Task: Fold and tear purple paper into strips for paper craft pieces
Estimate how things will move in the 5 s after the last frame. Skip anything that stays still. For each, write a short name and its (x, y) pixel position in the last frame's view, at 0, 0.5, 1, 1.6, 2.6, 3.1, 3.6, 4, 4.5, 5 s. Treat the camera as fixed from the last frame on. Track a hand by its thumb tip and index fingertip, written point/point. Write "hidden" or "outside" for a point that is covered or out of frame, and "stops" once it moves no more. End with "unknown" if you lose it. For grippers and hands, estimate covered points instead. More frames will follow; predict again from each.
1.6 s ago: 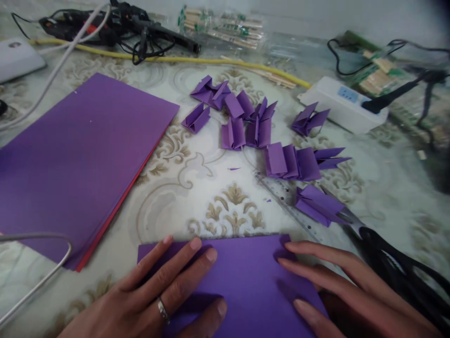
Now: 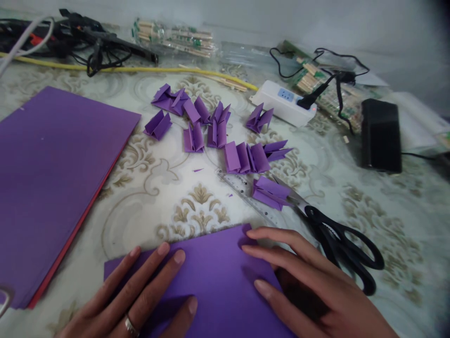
folded purple paper sheet: (201, 290) (202, 290) (203, 293) (202, 293) (207, 300) (200, 295) (195, 298) (200, 303) (194, 306) (195, 323)
right hand: (258, 272)/(239, 247) (258, 271)/(238, 249) (257, 270)/(238, 249) (256, 268)/(239, 250) outside outside unknown

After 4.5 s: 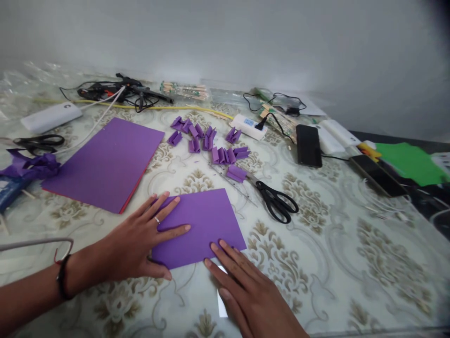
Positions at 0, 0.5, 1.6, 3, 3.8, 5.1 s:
folded purple paper sheet: (197, 226) (197, 227) (200, 223) (206, 259) (201, 232) (205, 219)
left hand: (168, 273)/(191, 228) (169, 269)/(186, 227) (193, 242)/(209, 235) (179, 219)/(183, 203) (173, 204)/(172, 205) (171, 207)/(176, 200)
right hand: (229, 285)/(206, 263) (257, 266)/(242, 239) (229, 218)/(219, 201) (217, 236)/(241, 244) (223, 218)/(231, 232) (236, 198)/(237, 213)

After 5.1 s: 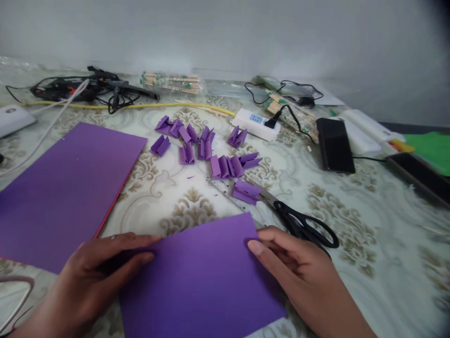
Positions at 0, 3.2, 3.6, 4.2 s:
folded purple paper sheet: (202, 280) (191, 304) (192, 307) (194, 317)
left hand: (151, 258)/(158, 244) (159, 273)/(172, 268) (159, 275)/(171, 259) (160, 283)/(175, 267)

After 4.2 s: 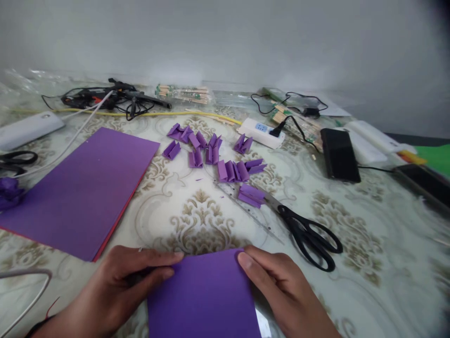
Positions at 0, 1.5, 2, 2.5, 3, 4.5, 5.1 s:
folded purple paper sheet: (202, 302) (148, 332) outside outside outside outside outside
left hand: (171, 272)/(186, 258) (89, 269)/(97, 269) (132, 288)/(141, 289) (141, 304)/(149, 307) (134, 288)/(137, 292) (138, 308)/(151, 325) (171, 331)/outside
right hand: (236, 250)/(266, 287) (283, 248)/(279, 258) (175, 290)/(173, 303) (162, 316)/(159, 326) (287, 270)/(285, 282) (226, 332)/outside outside

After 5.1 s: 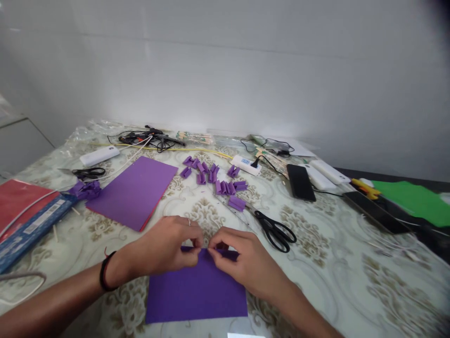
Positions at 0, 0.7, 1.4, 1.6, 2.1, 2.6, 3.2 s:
folded purple paper sheet: (197, 286) (199, 280) (205, 274) (205, 270) (188, 244) (188, 260) (195, 245)
left hand: (192, 249)/(199, 256) (185, 236)/(189, 242) (157, 232)/(158, 239) (154, 214)/(153, 222) (171, 216)/(168, 222) (174, 224)/(180, 227) (170, 226)/(174, 223)
right hand: (212, 249)/(209, 256) (218, 247)/(215, 255) (224, 244)/(224, 251) (221, 240)/(221, 246) (226, 224)/(222, 225) (230, 238)/(224, 241) (221, 224)/(217, 234)

